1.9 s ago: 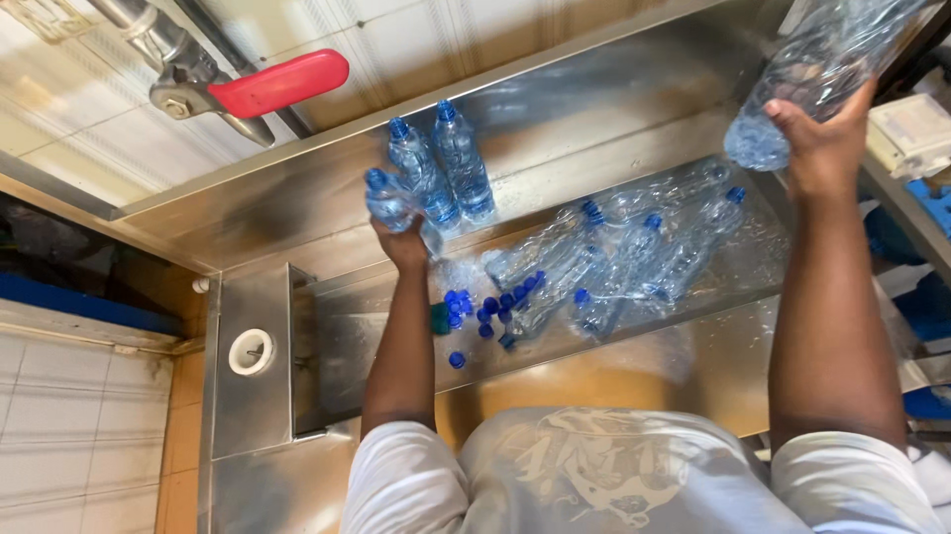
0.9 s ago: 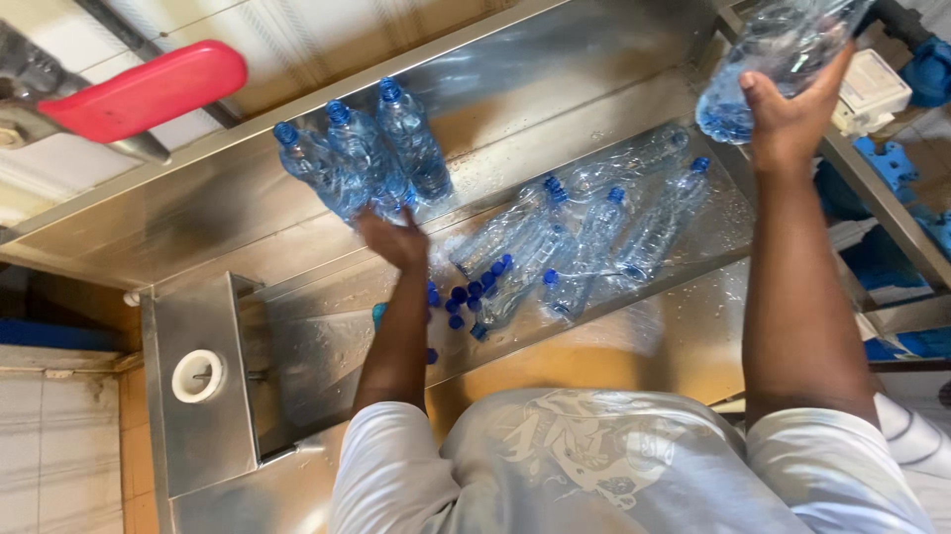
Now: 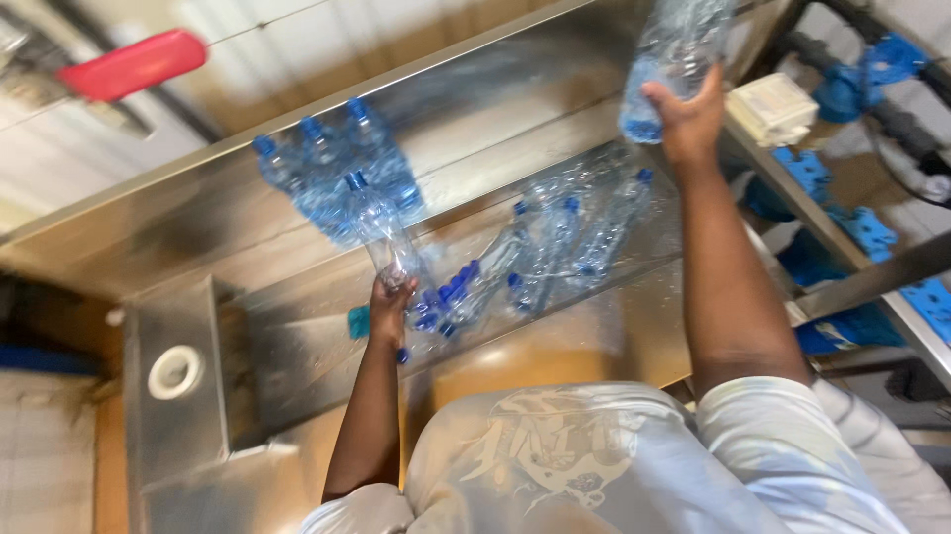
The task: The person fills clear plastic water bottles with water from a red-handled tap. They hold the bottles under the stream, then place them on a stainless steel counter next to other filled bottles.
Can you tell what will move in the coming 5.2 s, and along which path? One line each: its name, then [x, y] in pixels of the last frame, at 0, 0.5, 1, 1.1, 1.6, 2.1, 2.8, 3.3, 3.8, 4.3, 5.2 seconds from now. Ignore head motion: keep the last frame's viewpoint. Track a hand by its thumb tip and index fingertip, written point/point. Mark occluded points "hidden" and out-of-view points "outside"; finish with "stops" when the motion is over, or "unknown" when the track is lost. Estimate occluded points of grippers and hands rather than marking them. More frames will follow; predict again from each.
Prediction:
clear plastic bottle with blue neck: [679, 52] [678, 63] [682, 45] [684, 36] [698, 15] outside [697, 5] [692, 8] stops
clear plastic bottle with blue neck: [386, 240] [348, 278] [374, 233] [402, 213] [639, 61] [767, 41] [740, 80] [756, 35] [751, 45] stops
left hand: [423, 277]/[399, 261] [368, 309]/[375, 273] [410, 275]/[389, 246] [440, 263]/[416, 232] [654, 188]/[610, 100] [728, 78]/[649, 8] outside outside outside outside outside
right hand: [629, 71]/[693, 27] [622, 67]/[719, 13] [626, 79]/[695, 28] [626, 85]/[689, 29] [679, 63]/[703, 27] [785, 102]/[706, 46] [786, 84]/[705, 84] [692, 106]/[777, 37] [684, 113]/[771, 36] [682, 110]/[769, 35] [680, 106]/[771, 37]

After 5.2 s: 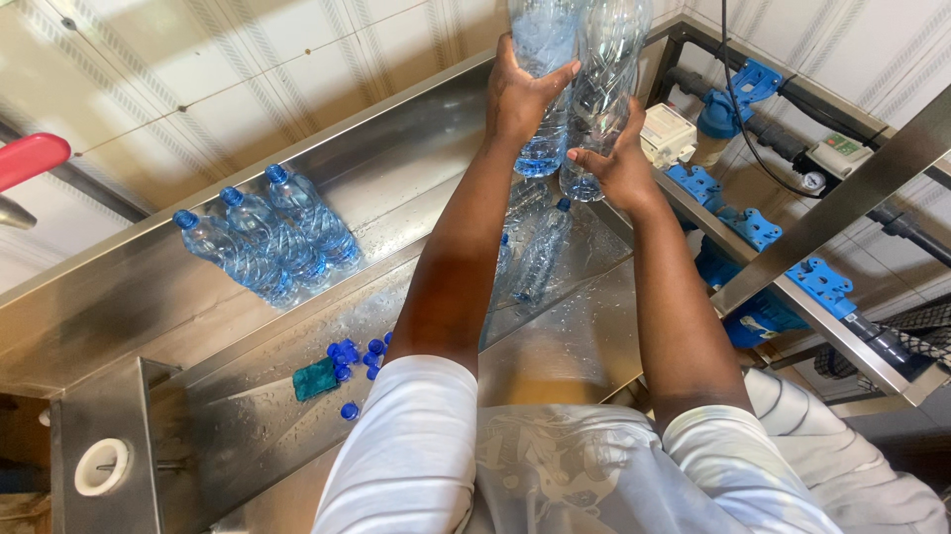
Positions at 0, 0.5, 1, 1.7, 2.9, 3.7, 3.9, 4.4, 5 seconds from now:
clear plastic bottle with blue neck: [544, 68] [543, 69] [544, 68] [545, 67] [507, 101] [350, 186] [348, 189] [341, 184] [345, 196]
clear plastic bottle with blue neck: [603, 86] [604, 87] [605, 86] [606, 87] [600, 60] [563, 92] [563, 96] [544, 105] [541, 113]
left hand: [596, 48]/[532, 21] [596, 47]/[532, 15] [597, 48]/[530, 16] [598, 48]/[530, 14] [542, 118]/[492, 95] [371, 171]/[305, 178] [373, 170]/[301, 189] [363, 190]/[358, 212] [451, 342]/[409, 308]
right hand: [560, 144]/[622, 80] [559, 144]/[622, 80] [560, 147]/[625, 83] [562, 147]/[622, 83] [588, 135]/[634, 63] [601, 86]/[592, 79] [592, 103]/[576, 92] [544, 123]/[556, 83] [565, 109]/[543, 90]

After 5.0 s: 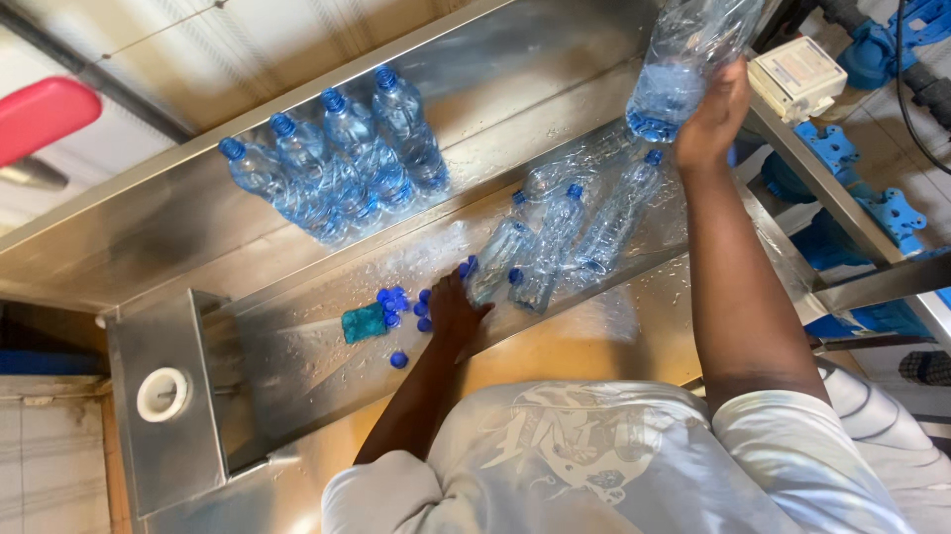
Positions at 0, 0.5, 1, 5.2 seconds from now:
clear plastic bottle with blue neck: [496, 264] [486, 276] [457, 298] [821, 257]
left hand: [504, 304]/[461, 262] [471, 316]/[444, 282] [440, 203]/[427, 186] unknown
right hand: [736, 56]/[697, 20] [674, 80]/[707, 23] [683, 89]/[702, 32] [833, 234]/[797, 192]

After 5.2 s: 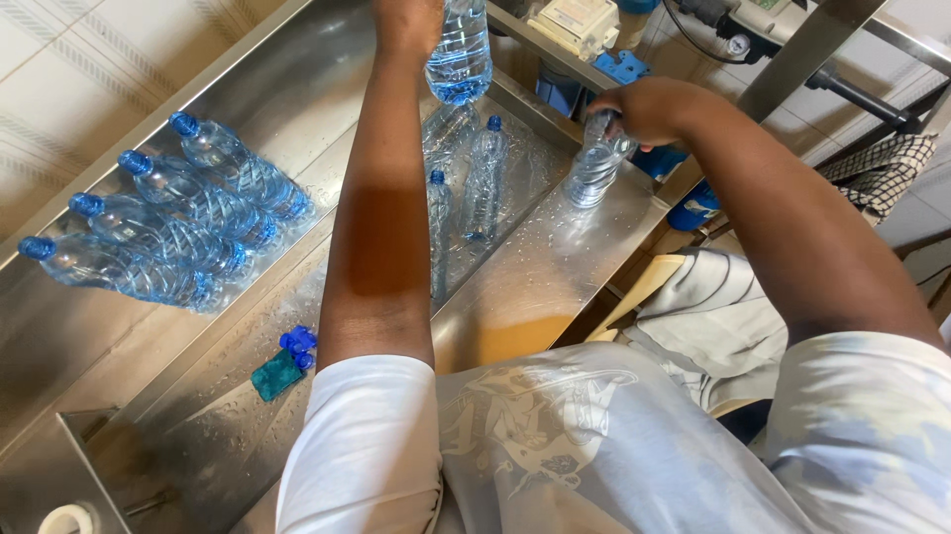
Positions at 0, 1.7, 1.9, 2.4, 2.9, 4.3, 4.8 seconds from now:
clear plastic bottle with blue neck: hidden [442, 13] outside outside outside [186, 337] [184, 328]
clear plastic bottle with blue neck: [599, 160] [614, 154] [597, 137] outside outside hidden hidden
right hand: [619, 139]/[586, 114] [586, 170]/[666, 98] [562, 166]/[610, 126] [495, 12]/outside [478, 45]/outside unknown

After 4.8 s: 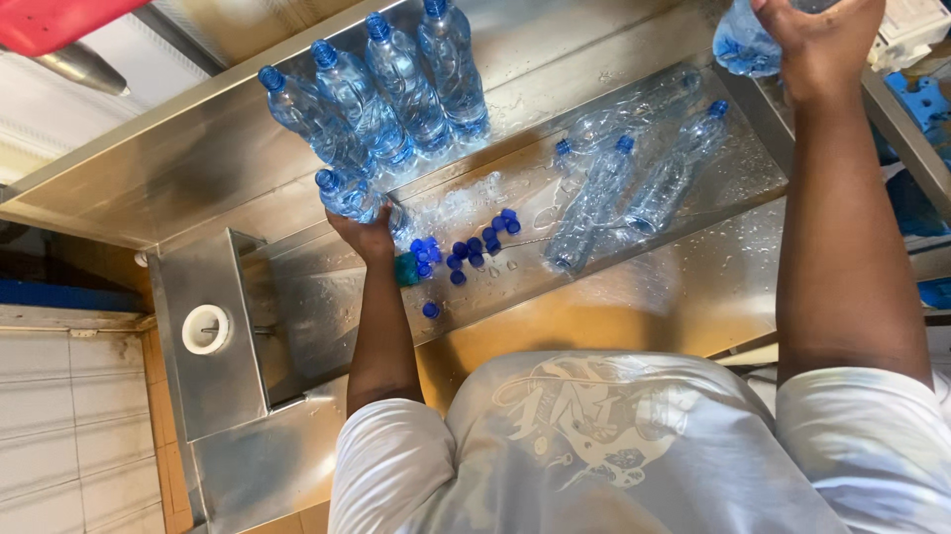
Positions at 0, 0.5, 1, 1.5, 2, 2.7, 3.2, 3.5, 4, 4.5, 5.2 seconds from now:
clear plastic bottle with blue neck: [675, 172] [675, 172] [675, 172] [675, 172] [686, 144] outside outside outside outside outside outside
left hand: [395, 183]/[322, 181] [490, 138]/[422, 130] outside outside outside outside outside outside outside outside outside

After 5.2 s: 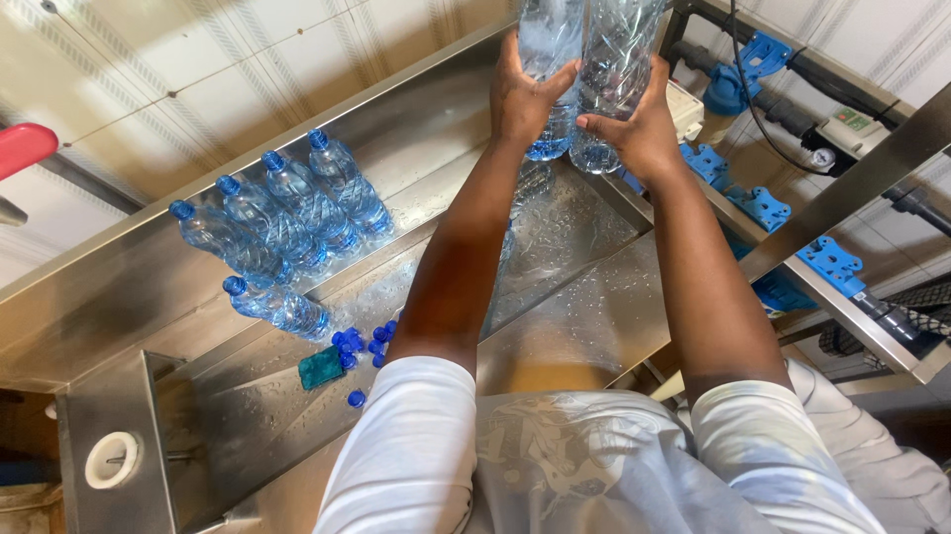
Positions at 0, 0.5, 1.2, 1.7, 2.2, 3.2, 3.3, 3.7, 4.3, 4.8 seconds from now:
clear plastic bottle with blue neck: [550, 65] [546, 73] [546, 68] [547, 63] [548, 61] [548, 58] [550, 54] [549, 47] [407, 215] [321, 282]
clear plastic bottle with blue neck: [615, 74] [608, 80] [611, 76] [611, 72] [613, 69] [617, 65] [623, 58] [630, 35] [530, 94] [529, 109]
left hand: [598, 45]/[536, 3] [595, 46]/[533, 0] [593, 44]/outside [594, 42]/outside [593, 43]/outside [595, 47]/[517, 3] [598, 45]/outside [597, 37]/outside [440, 218]/[396, 206] [338, 259]/[280, 280]
right hand: [569, 115]/[642, 42] [565, 114]/[639, 41] [564, 111]/[641, 41] [562, 111]/[643, 39] [565, 113]/[648, 46] [569, 117]/[651, 43] [578, 116]/[648, 32] [601, 118]/[651, 40] [511, 106]/[578, 30] [530, 100]/[562, 35]

